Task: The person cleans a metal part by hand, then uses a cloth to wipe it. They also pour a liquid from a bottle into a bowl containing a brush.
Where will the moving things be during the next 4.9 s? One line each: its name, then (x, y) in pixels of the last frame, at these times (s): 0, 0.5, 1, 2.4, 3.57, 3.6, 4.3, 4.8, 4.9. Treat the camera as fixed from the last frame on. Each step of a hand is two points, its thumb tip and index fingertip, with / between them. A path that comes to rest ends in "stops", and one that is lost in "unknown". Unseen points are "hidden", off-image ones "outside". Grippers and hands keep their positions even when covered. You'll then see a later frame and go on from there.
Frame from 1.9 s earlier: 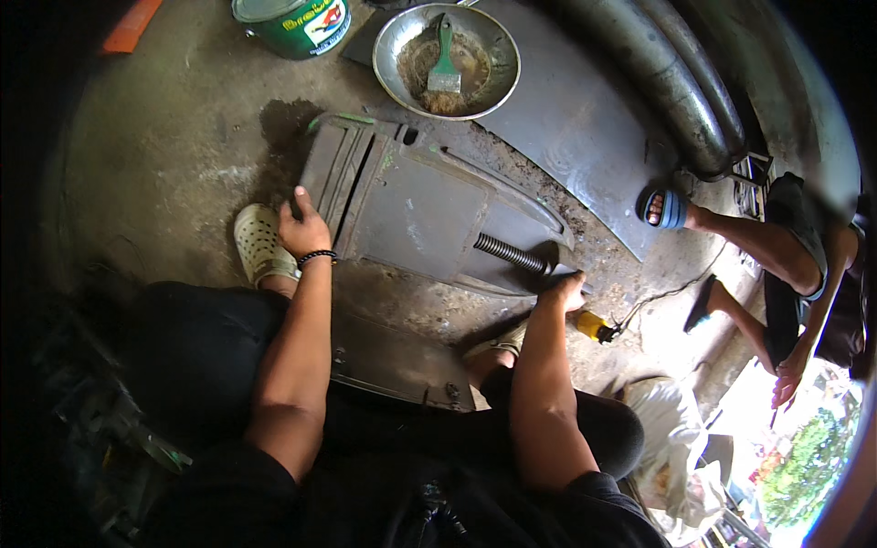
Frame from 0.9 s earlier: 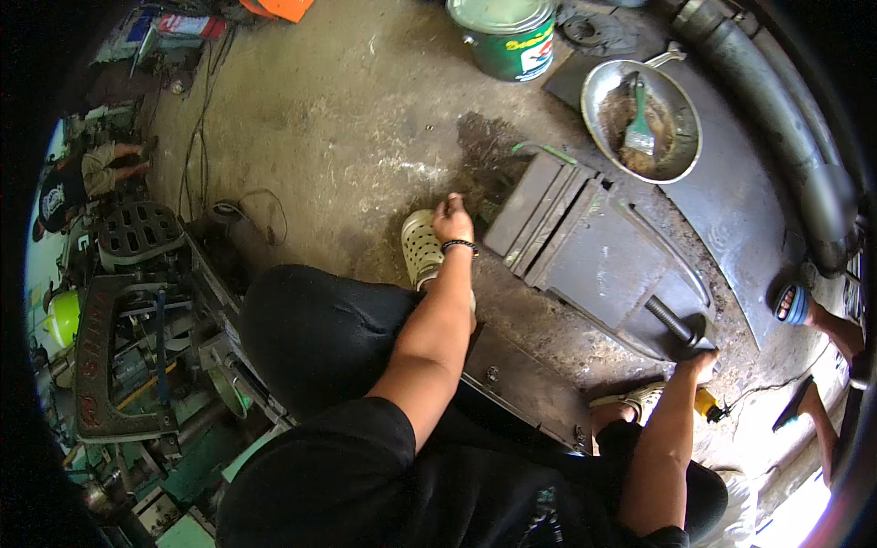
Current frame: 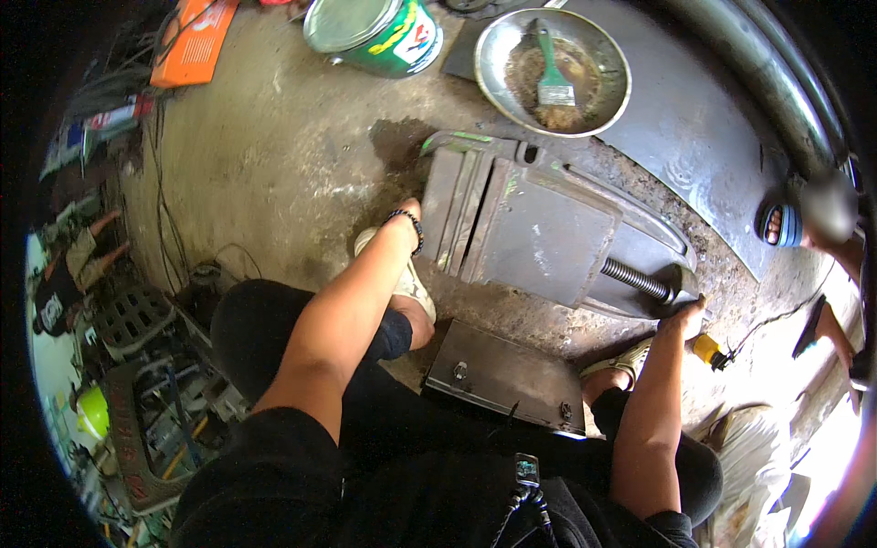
left hand: (428, 202)/(433, 220) (422, 182)/(425, 201) (417, 182)/(421, 200) (408, 198)/(369, 62) (509, 115)/(490, 96) (509, 117)/(490, 97) (438, 64)/(430, 64) (485, 69)/(482, 80) (485, 75)/(481, 84)
right hand: (706, 295)/(684, 301) (680, 332)/(667, 321) (698, 304)/(682, 313) (775, 277)/(782, 254) (636, 372)/(649, 344) (639, 370)/(652, 341) (556, 419)/(567, 408) (574, 414)/(591, 391) (577, 410)/(596, 387)

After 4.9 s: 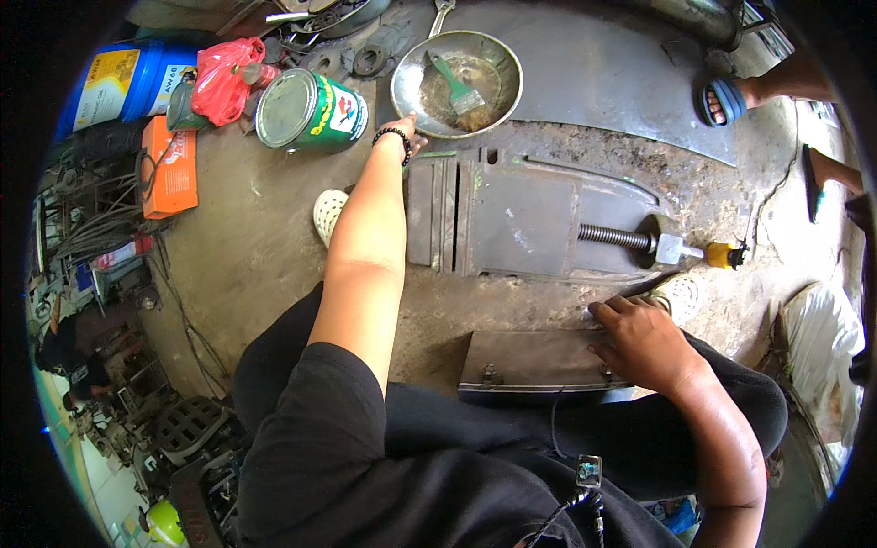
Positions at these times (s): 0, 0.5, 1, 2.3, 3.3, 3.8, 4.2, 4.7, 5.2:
round metal pan with green brush: (458, 85) (475, 67) (379, 200) (293, 199) (289, 190) (277, 185) stops
grey rag: (392, 45) (392, 45) (392, 45) (392, 45) (396, 43) (384, 46) (402, 36) (366, 30) (342, 58)
left hand: (411, 117)/(413, 126) (413, 96)/(411, 93) (286, 243)/(292, 239) (290, 252)/(288, 254) (279, 235)/(278, 245) (268, 236)/(263, 240) (272, 221)/(268, 218) (282, 211)/(281, 209) (231, 220)/(227, 215)
right hand: (596, 348)/(604, 318) (621, 294)/(627, 251) (618, 313)/(628, 301) (423, 51)/(407, 27) (415, 47)/(410, 43) (380, 17)/(383, 13) (411, 48)/(426, 39) (373, 23)/(381, 17) (349, 43)/(362, 38)

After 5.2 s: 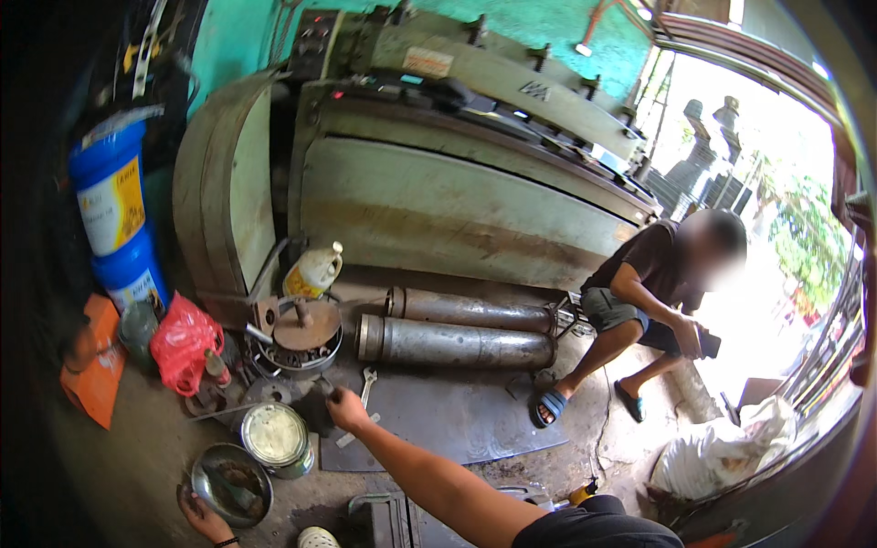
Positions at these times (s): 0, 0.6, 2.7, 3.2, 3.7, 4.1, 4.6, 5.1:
dirty reddish cloth: hidden hidden hidden (515, 468) (424, 502) (418, 489) outside (394, 474)
left hand: (190, 493)/(181, 484) (334, 435)/(333, 420) (415, 334)/(387, 311) (412, 337)/(395, 312) (426, 500)/(406, 449) outside outside outside
right hand: (327, 400)/(332, 396) (330, 398)/(332, 394) (588, 242)/(590, 233) (513, 464)/(508, 454) (439, 520)/(428, 504) (432, 513)/(416, 500) (423, 538)/(401, 541) (401, 491)/(389, 487)

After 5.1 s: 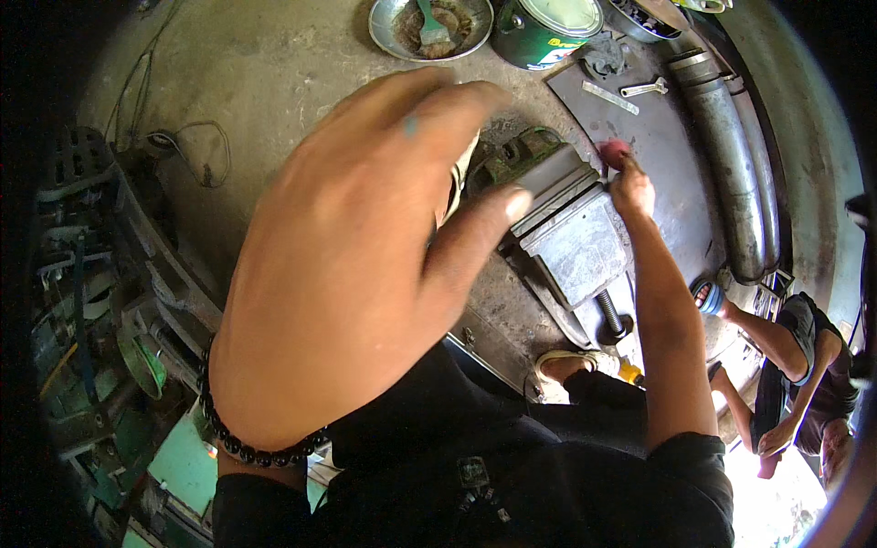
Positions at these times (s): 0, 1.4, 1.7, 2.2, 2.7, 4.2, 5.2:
dirty reddish cloth: (615, 155) hidden (468, 196) (484, 235) (500, 237) (470, 172) (481, 165)
left hand: (525, 181)/(530, 86) (347, 262)/(342, 164) (345, 295)/(316, 167) (321, 298)/(303, 182) (348, 304)/(317, 182) (285, 292)/(267, 175) (307, 309)/(287, 190)
right hand: (601, 173)/(593, 158) (468, 247)/(470, 245) (477, 239)/(476, 205) (484, 252)/(495, 238) (483, 259)/(497, 250) (459, 181)/(478, 171) (465, 171)/(470, 175)

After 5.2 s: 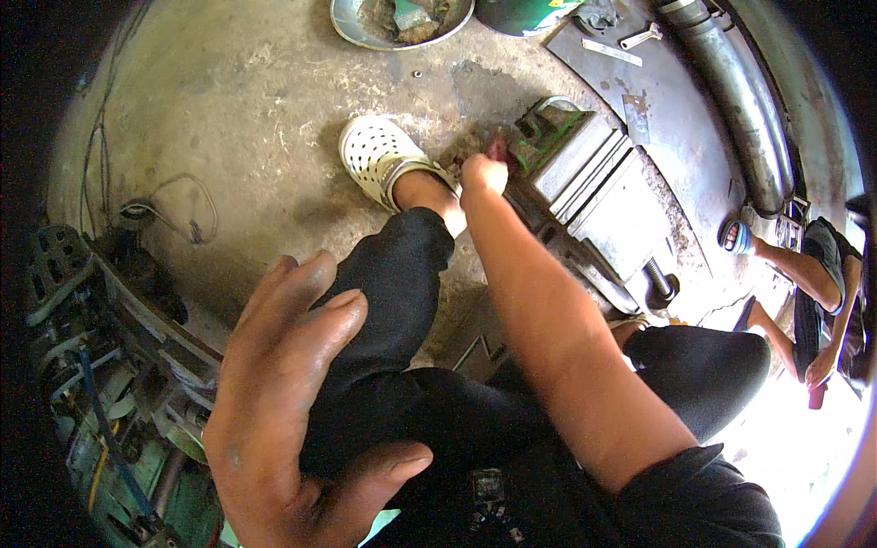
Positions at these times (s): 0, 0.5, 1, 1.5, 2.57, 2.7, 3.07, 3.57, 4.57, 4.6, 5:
dirty reddish cloth: (495, 148) (484, 150) (460, 128) (548, 247) (574, 277) (618, 303) (611, 298) (635, 319) (623, 327) (630, 325) (642, 314)
left hand: (432, 461)/(322, 288) (459, 470)/(346, 299) (486, 486)/(393, 327) (584, 407)/(564, 303) (716, 278)/(727, 212) (698, 267)/(714, 206) (676, 290)/(698, 239) (676, 306)/(698, 255) (655, 337)/(681, 286) stops
right hand: (480, 159)/(484, 161) (488, 147)/(481, 151) (456, 153)/(451, 138) (527, 274)/(528, 264) (584, 288)/(580, 278) (618, 306)/(608, 301) (619, 301)/(608, 301) (623, 320)/(618, 311) (611, 318)/(612, 315) (613, 322)/(614, 317) (636, 318)/(635, 313)

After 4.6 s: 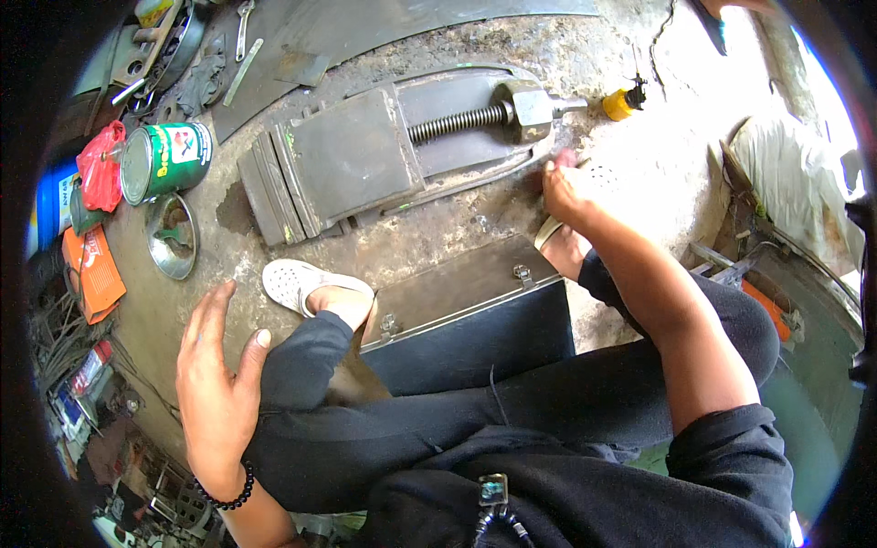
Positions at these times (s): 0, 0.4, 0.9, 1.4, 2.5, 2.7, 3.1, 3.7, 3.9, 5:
dirty reddish cloth: (563, 160) (557, 138) (554, 131) (510, 204) (444, 230) (372, 64) (361, 116) (356, 175) (446, 234) (254, 141)
left hand: (252, 336)/(222, 284) (261, 331)/(234, 275) (273, 337)/(241, 275) (257, 379)/(214, 311) (237, 414)/(182, 353) (221, 414)/(163, 356) (178, 401)/(129, 356) (174, 385)/(132, 343) (181, 389)/(137, 338) (158, 294)/(147, 234)
right hand: (535, 180)/(542, 170) (553, 150)/(552, 145) (545, 155)/(542, 146) (517, 201)/(516, 192) (451, 208)/(442, 173) (406, 113)/(396, 82) (395, 125)/(381, 101) (385, 206)/(358, 191) (461, 225)/(461, 219) (252, 130)/(266, 130)

